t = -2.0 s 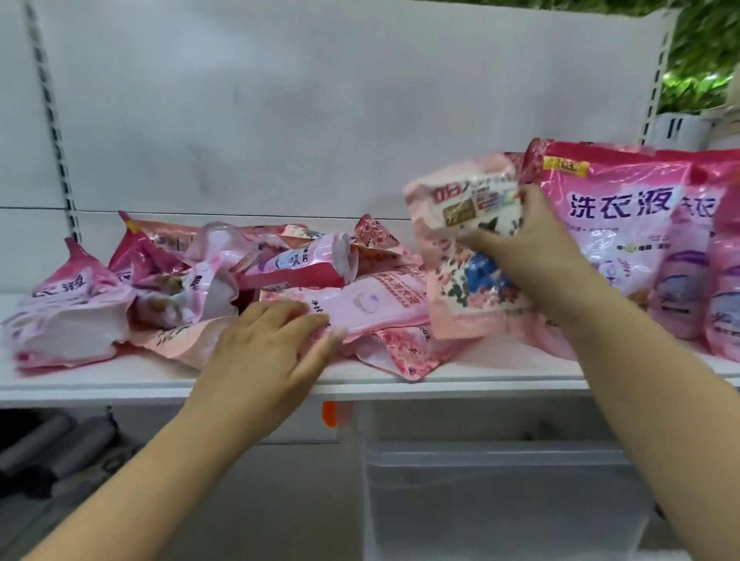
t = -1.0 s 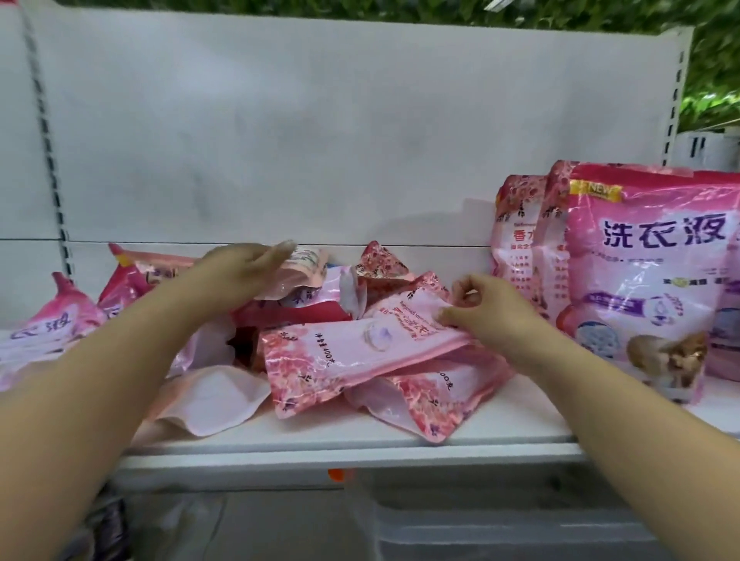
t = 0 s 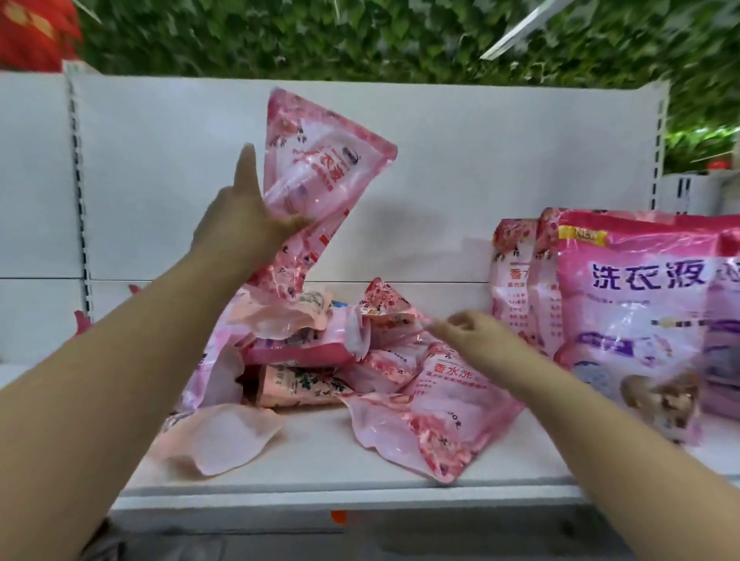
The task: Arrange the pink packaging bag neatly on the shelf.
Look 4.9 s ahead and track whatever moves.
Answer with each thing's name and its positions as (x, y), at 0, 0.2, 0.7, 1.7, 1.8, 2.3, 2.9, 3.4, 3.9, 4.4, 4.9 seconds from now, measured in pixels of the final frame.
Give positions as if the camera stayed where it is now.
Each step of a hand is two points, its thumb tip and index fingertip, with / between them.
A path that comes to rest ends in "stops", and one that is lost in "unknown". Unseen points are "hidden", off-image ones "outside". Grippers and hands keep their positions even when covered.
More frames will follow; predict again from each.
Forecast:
pink perfumed detergent pouch: (312, 191) (327, 283) (344, 301) stops
pink perfumed detergent pouch: (439, 411) (422, 417) (438, 436) (556, 307) (579, 261) (512, 327) (564, 317) (526, 314) (515, 317) (544, 314) (553, 317)
pink perfumed detergent pouch: (387, 364) (387, 364) (387, 364) (387, 364) (387, 364) (426, 345) (417, 274) (234, 213) (257, 243) (281, 276) (281, 276)
pink perfumed detergent pouch: (385, 301) (385, 301) (385, 301) (385, 301) (385, 301) (385, 301) (385, 301) (385, 301) (385, 301) (409, 328) (392, 300)
left hand: (313, 210)/(248, 138) (336, 275)/(295, 286) (402, 309)/(371, 363) (446, 327)/(440, 279) (434, 318)/(433, 275) (423, 349)/(417, 346) (398, 228)/(397, 208) (275, 145)/(280, 130) (341, 221)/(311, 186) (407, 347)/(415, 317) (376, 289)/(380, 281)
right hand: (412, 317)/(435, 321) (383, 390)/(431, 363) (428, 394)/(437, 368) (569, 215)/(557, 239) (585, 191)/(572, 227) (534, 285)/(522, 281) (572, 294)/(559, 288) (547, 289)/(524, 295) (496, 299)/(509, 278) (516, 303)/(523, 290) (525, 301)/(540, 283)

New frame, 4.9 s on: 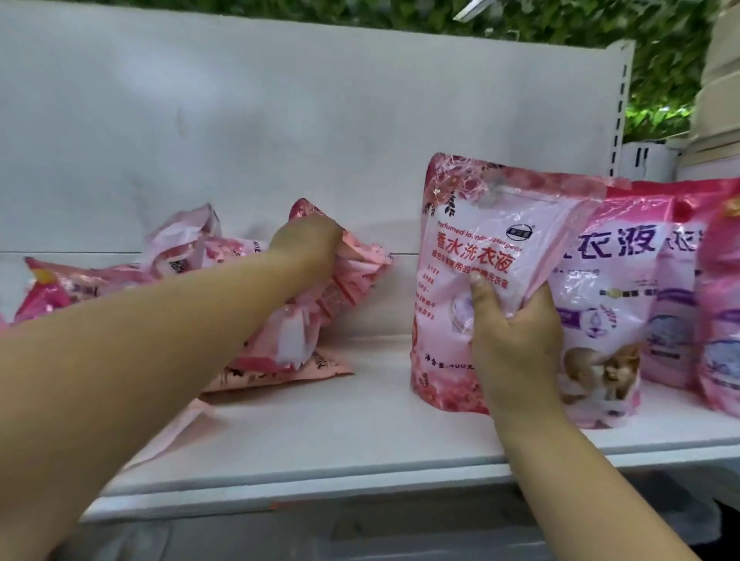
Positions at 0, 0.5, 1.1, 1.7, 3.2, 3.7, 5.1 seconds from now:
small peach floral pouch: (174, 318) (174, 318) (174, 318) (174, 318) (214, 337) (290, 368) (393, 299)
pink perfumed detergent pouch: (488, 283) (417, 252) (363, 276) (372, 272) (304, 249) stops
pink perfumed detergent pouch: (341, 272) (224, 120) (225, 249) (230, 210) (238, 238) (251, 285) (238, 298)
left hand: (322, 259)/(328, 251) (210, 55)/(189, 53) (232, 197)/(222, 232) (384, 178)/(322, 153) (222, 288)/(170, 229) (181, 259)/(153, 263) (218, 295)/(155, 265)
right hand: (470, 269)/(486, 249) (425, 224)/(428, 216) (378, 238)/(394, 238) (400, 234)/(399, 258) (225, 306)/(220, 300) (324, 371)/(310, 336) (376, 320)/(416, 288)

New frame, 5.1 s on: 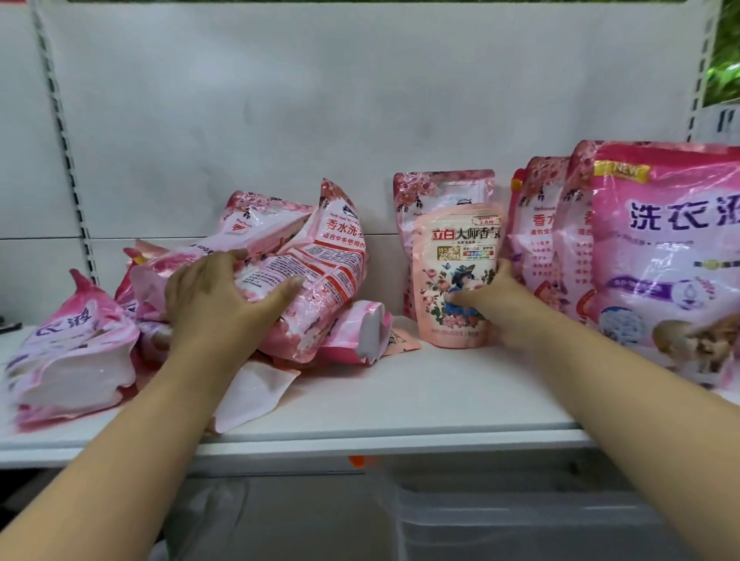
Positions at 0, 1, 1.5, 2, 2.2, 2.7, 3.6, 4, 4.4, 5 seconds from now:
small peach floral pouch: (457, 278) hidden hidden (420, 255) stops
pink perfumed detergent pouch: (312, 278) (421, 222) (471, 256) (485, 257) (427, 220) stops
magenta laundry detergent pouch: (353, 333) (353, 333) (353, 333) (353, 333) (353, 333) (315, 322) (282, 518) (397, 452) (529, 262) (530, 268)
left hand: (304, 273)/(244, 246) (431, 292)/(392, 266) (480, 306)/(438, 288) (461, 371)/(430, 356) (298, 348)/(280, 319) (267, 383)/(269, 350) (310, 544)/(374, 512) (395, 474)/(397, 425) (522, 267)/(464, 259) (551, 355)/(468, 302)
right hand: (441, 298)/(477, 268) (412, 200)/(428, 193) (479, 309)/(481, 288) (489, 288)/(533, 238) (382, 280)/(398, 242) (312, 283)/(320, 280) outside outside/(455, 541) (525, 289)/(526, 264) (544, 295)/(518, 272)

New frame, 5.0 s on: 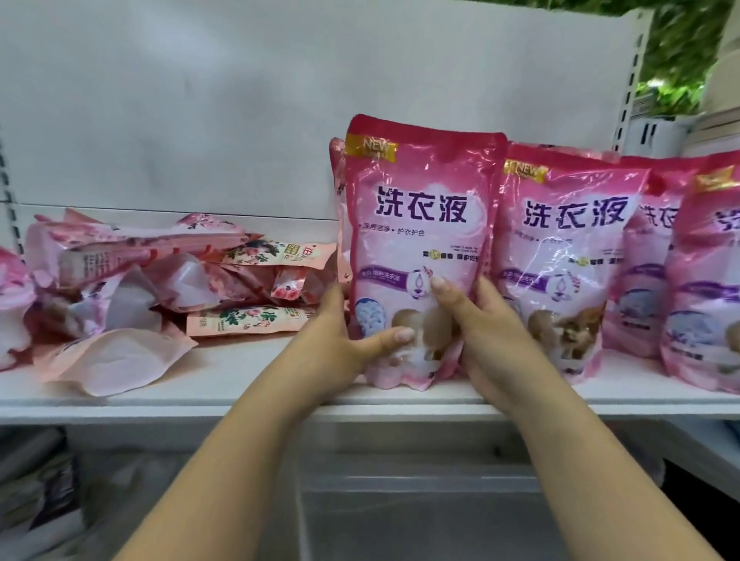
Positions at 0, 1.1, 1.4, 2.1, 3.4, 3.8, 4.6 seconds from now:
pink perfumed detergent pouch: (133, 245) (133, 245) (120, 249) (151, 227) (114, 249) stops
magenta laundry detergent pouch: (419, 254) (382, 232) stops
small peach floral pouch: (277, 253) (277, 253) (261, 251) (271, 245) (108, 187) (112, 219) (119, 220)
pink perfumed detergent pouch: (287, 285) (287, 285) (287, 285) (287, 285) (287, 285) (276, 292) (241, 280)
left hand: (423, 334)/(374, 286) (154, 269)/(181, 235) (157, 233)/(172, 206) (158, 224)/(169, 239) (90, 172)/(69, 144) (115, 208)/(150, 173) (98, 203)/(148, 180)
right hand: (424, 279)/(420, 259) (224, 272)/(261, 247) (258, 257)/(284, 284) (281, 229)/(310, 205) (224, 192)/(244, 219) (217, 256)/(248, 275) (196, 248)/(210, 251)

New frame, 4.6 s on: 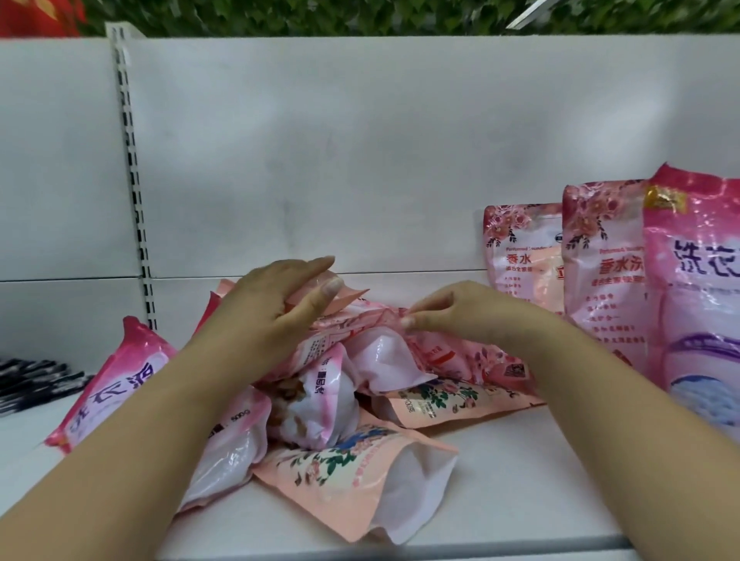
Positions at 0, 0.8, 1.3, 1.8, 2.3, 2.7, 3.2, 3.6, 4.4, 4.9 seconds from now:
small peach floral pouch: (330, 297) (313, 291) stops
pink perfumed detergent pouch: (462, 356) (370, 206) (315, 292) (351, 235) (389, 264) (349, 237) (345, 238) (299, 189) (198, 163) (236, 208)
small peach floral pouch: (453, 400) (453, 400) (453, 400) (453, 400) (453, 400) (453, 400) (458, 393) (506, 287) (373, 301) (362, 291)
left hand: (340, 284)/(342, 248) (359, 312)/(346, 208) (313, 248)/(329, 253) (361, 300)/(343, 215) (370, 338)/(378, 292) (338, 320)/(343, 276) (332, 323)/(336, 269) (294, 282)/(308, 235) (211, 230)/(240, 198) (242, 252)/(259, 223)
right hand: (392, 320)/(394, 320) (391, 122)/(388, 127) (353, 174)/(340, 197) (370, 202)/(367, 208) (410, 190)/(410, 195) (445, 210)/(424, 248) (450, 334)/(470, 336) (448, 196)/(444, 197) (362, 242)/(356, 275) (417, 341)/(419, 349)

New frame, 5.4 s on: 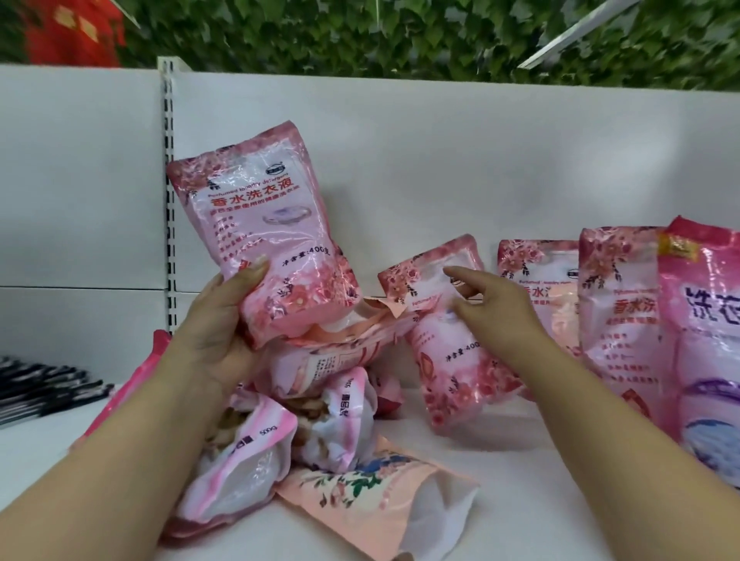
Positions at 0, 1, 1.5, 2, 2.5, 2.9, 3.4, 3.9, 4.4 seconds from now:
pink perfumed detergent pouch: (449, 330) (313, 311) (304, 309) (282, 306) (357, 317) (372, 322) (377, 323) (343, 312) (332, 318)
pink perfumed detergent pouch: (264, 234) (216, 186) (289, 236) (437, 191) (448, 322) (457, 319) (454, 316) (457, 304) (457, 304)
small peach floral pouch: (387, 310) hidden hidden hidden hidden hidden hidden hidden (399, 274)
left hand: (276, 278)/(284, 244) (240, 230)/(255, 207) (286, 269)/(287, 241) (365, 323)/(357, 268) (378, 360)/(359, 269) (359, 364)/(358, 280) (367, 353)/(352, 276) (339, 288)/(329, 288) (318, 288)/(298, 317)
right hand: (454, 294)/(444, 258) (349, 266)/(341, 297) (380, 216)/(329, 260) (434, 198)/(441, 196) (449, 328)/(464, 333) (441, 338)/(462, 335) (447, 328)/(488, 332) (394, 303)/(397, 342) (414, 271)/(408, 250)

